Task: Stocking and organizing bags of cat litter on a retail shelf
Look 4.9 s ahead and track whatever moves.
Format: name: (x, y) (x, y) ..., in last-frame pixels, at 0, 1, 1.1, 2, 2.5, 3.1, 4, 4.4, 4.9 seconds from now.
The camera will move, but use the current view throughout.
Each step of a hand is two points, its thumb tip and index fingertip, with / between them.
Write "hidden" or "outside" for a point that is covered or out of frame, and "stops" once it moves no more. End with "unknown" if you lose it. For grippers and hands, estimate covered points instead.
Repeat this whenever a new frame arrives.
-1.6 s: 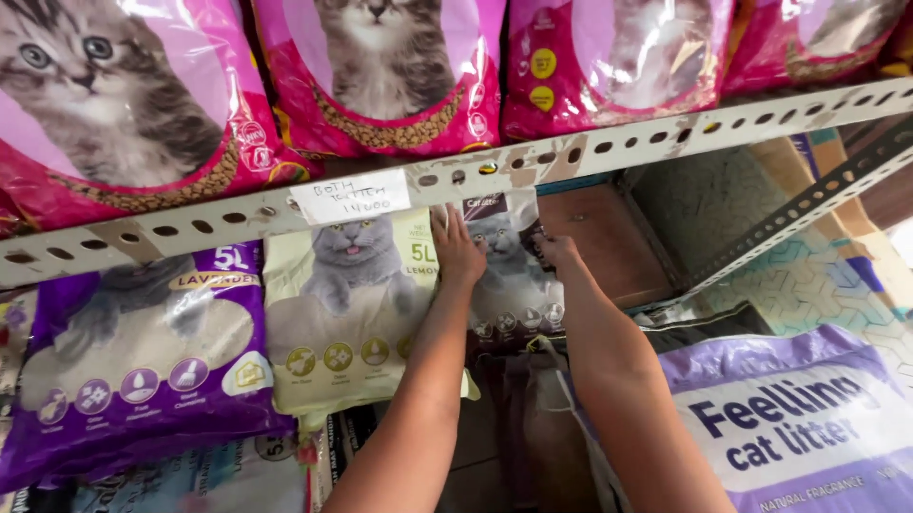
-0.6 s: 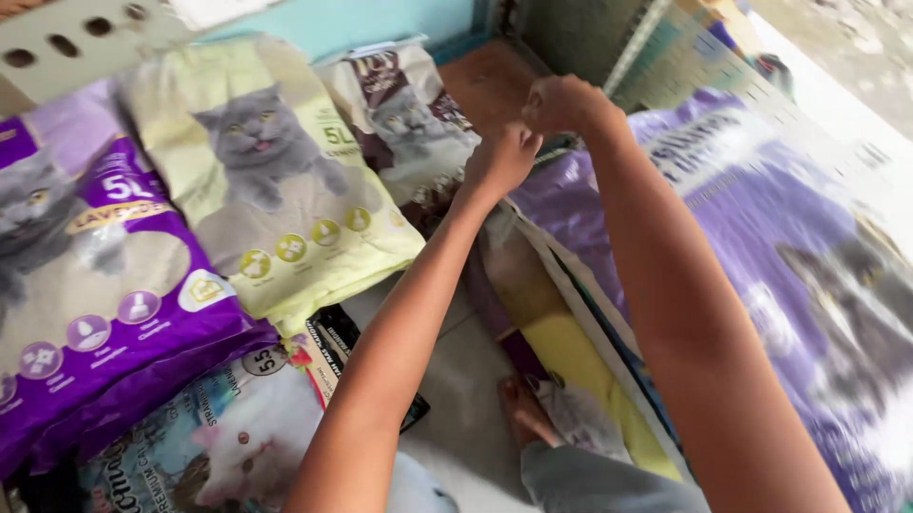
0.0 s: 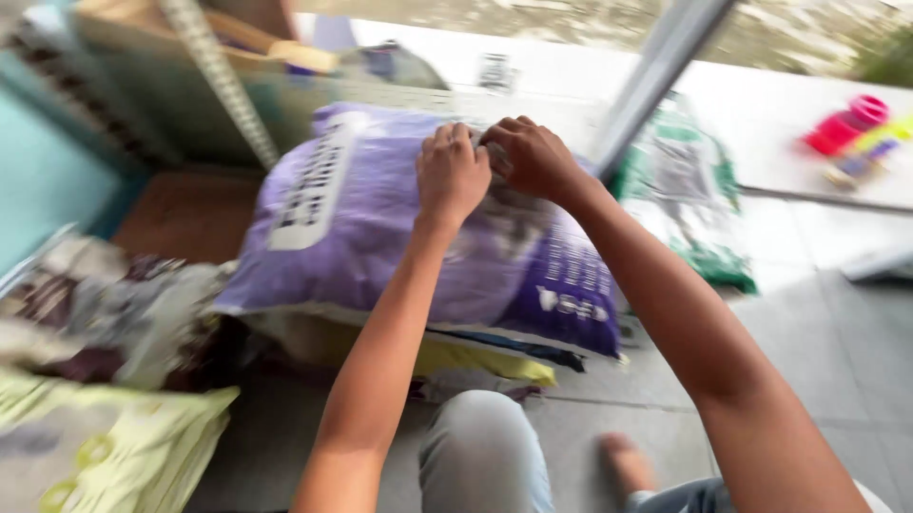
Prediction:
green and white cat litter bag: (682, 200) (703, 205) (702, 205) (714, 206) (730, 222) (747, 246) (855, 224) (841, 186) (641, 175)
left hand: (481, 150)/(469, 142) (662, 208)/(612, 202) (671, 215)/(612, 202) (668, 202)/(624, 187) (682, 181)/(632, 188) (728, 191)/(660, 202) (738, 183)/(691, 172) (722, 133)/(649, 117) (488, 130)/(394, 120)
right hand: (492, 161)/(485, 146) (728, 190)/(731, 197) (726, 190)/(729, 195) (724, 189)/(727, 189) (756, 187)/(742, 203) (769, 221)/(755, 217) (849, 214)/(854, 204) (799, 156)/(821, 137) (593, 59)/(573, 18)

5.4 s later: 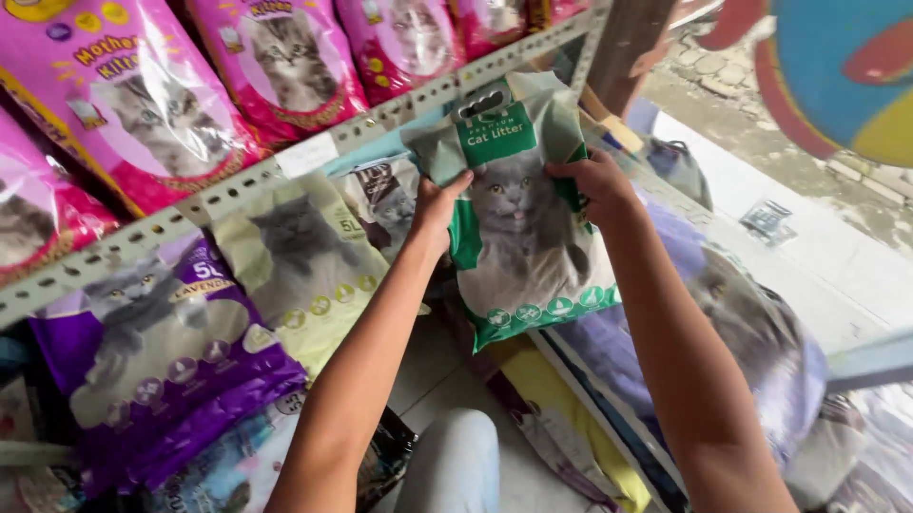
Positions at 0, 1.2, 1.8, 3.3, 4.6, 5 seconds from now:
green and white cat litter bag: (516, 211) (460, 225) (476, 222) (486, 189) stops
left hand: (479, 171)/(455, 169) (432, 190)/(405, 192) (445, 205)/(417, 195) (445, 173)/(435, 185) (446, 163)/(424, 164) (456, 182)/(433, 172)
right hand: (532, 169)/(548, 154) (463, 177)/(479, 168) (519, 217)/(537, 212) (529, 170)/(534, 164) (533, 188)/(534, 187) (489, 186)/(509, 174)

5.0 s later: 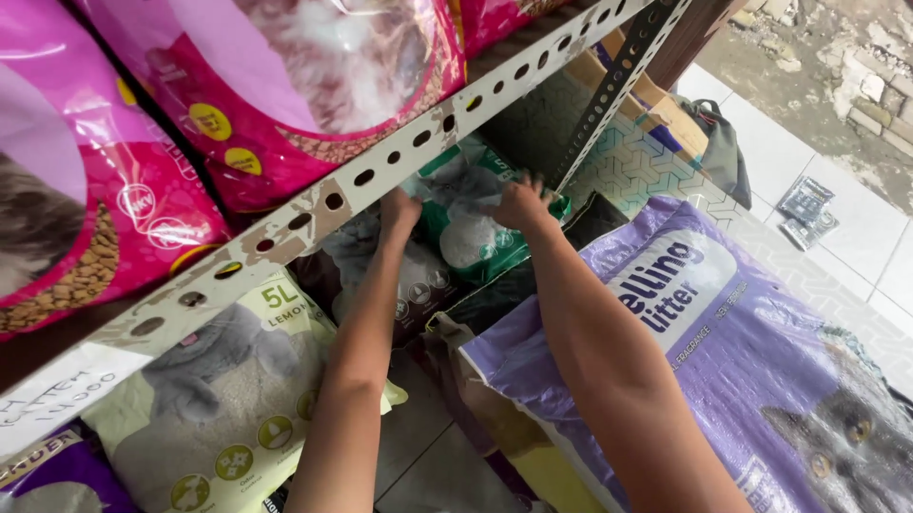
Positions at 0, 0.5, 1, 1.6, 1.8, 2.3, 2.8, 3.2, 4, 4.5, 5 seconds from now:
green and white cat litter bag: (475, 211) (484, 211) (482, 199) (480, 188) (477, 186) (464, 185) (451, 204) stops
left hand: (430, 190)/(398, 172) (441, 191)/(422, 166) (481, 212)/(457, 171) (469, 218)/(430, 193) (470, 220)/(429, 193) (454, 218)/(420, 197) (452, 269)/(434, 240) (455, 274)/(439, 238) stops
right hand: (476, 210)/(502, 186) (475, 270)/(472, 210) (455, 241)/(487, 199) (454, 242)/(489, 214) (465, 262)/(481, 205) (475, 242)/(492, 187) (494, 278)/(510, 230) (502, 294)/(509, 253) stops

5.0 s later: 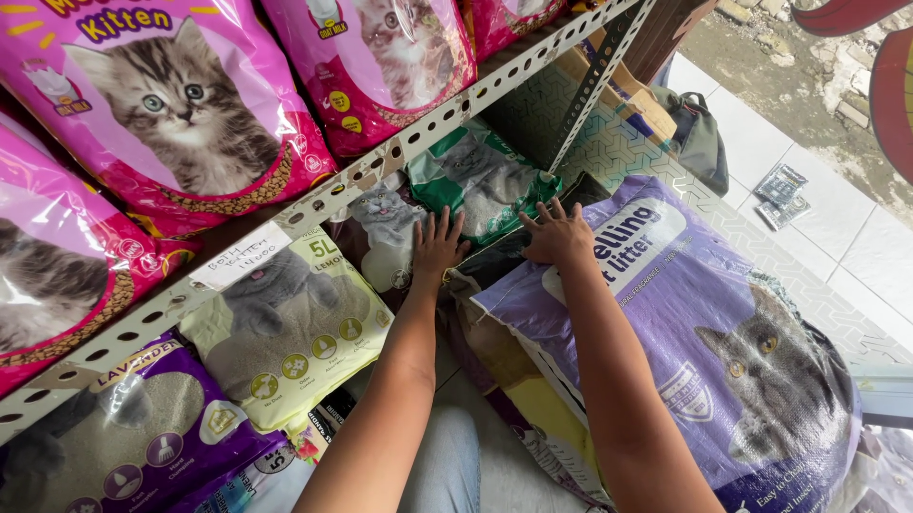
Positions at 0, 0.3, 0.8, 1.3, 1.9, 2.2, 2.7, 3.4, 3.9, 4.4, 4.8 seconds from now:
brown and white cat litter bag: hidden hidden hidden hidden hidden hidden hidden (893, 501) (889, 479) outside outside
left hand: (471, 239)/(466, 211) (470, 239)/(464, 211) (470, 241)/(462, 212) (474, 242)/(466, 212) (465, 250)/(474, 227) (467, 250)/(473, 225) (461, 254)/(471, 238) (901, 509)/(857, 463) outside/(836, 438) (903, 510)/(894, 467) outside
right hand: (521, 252)/(521, 215) (521, 252)/(521, 215) (519, 250)/(517, 213) (524, 242)/(524, 212) (531, 220)/(523, 196) (534, 216)/(525, 195) (555, 255)/(555, 237) outside outside outside outside

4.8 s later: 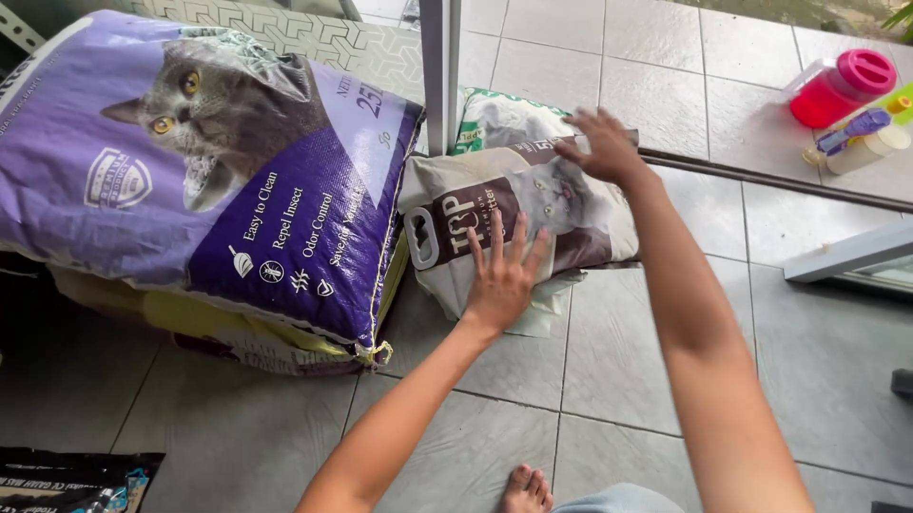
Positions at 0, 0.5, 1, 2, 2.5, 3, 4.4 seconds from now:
brown and white cat litter bag: (521, 214) (532, 232) (536, 262) (521, 288) (298, 203) (121, 129) outside
left hand: (523, 271)/(545, 234) (508, 273)/(540, 257) (475, 231)/(509, 240) (480, 285)/(476, 265) (190, 220)/(202, 205) (38, 171)/(93, 159) outside
right hand: (551, 149)/(561, 120) (568, 180)/(589, 188) (565, 291)/(576, 285) (574, 310)/(582, 313) (371, 175)/(379, 174) (122, 107)/(153, 86) outside

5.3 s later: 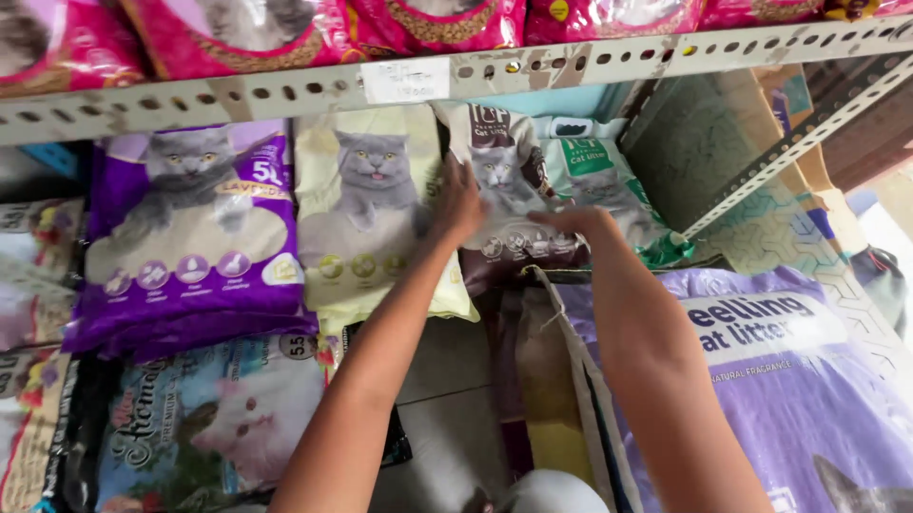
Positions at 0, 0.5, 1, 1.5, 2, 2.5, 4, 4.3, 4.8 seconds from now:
brown and white cat litter bag: (506, 192) (516, 192) (516, 204) (502, 206) (495, 215) (494, 212) (523, 210) (518, 195) (489, 234)
left hand: (488, 203)/(466, 162) (477, 256)/(496, 209) (490, 265)/(487, 267) (461, 178)/(443, 154) (451, 164)/(446, 143) (471, 174)/(452, 140) (528, 243)/(503, 212) (522, 246)/(501, 217) (597, 294)/(608, 299)
right hand: (529, 212)/(565, 208) (555, 203)/(571, 194) (566, 243)/(571, 235) (513, 208)/(537, 203) (515, 197)/(537, 195) (515, 192)/(533, 173) (523, 207)/(544, 180) (535, 228)/(545, 211) (616, 338)/(620, 331)

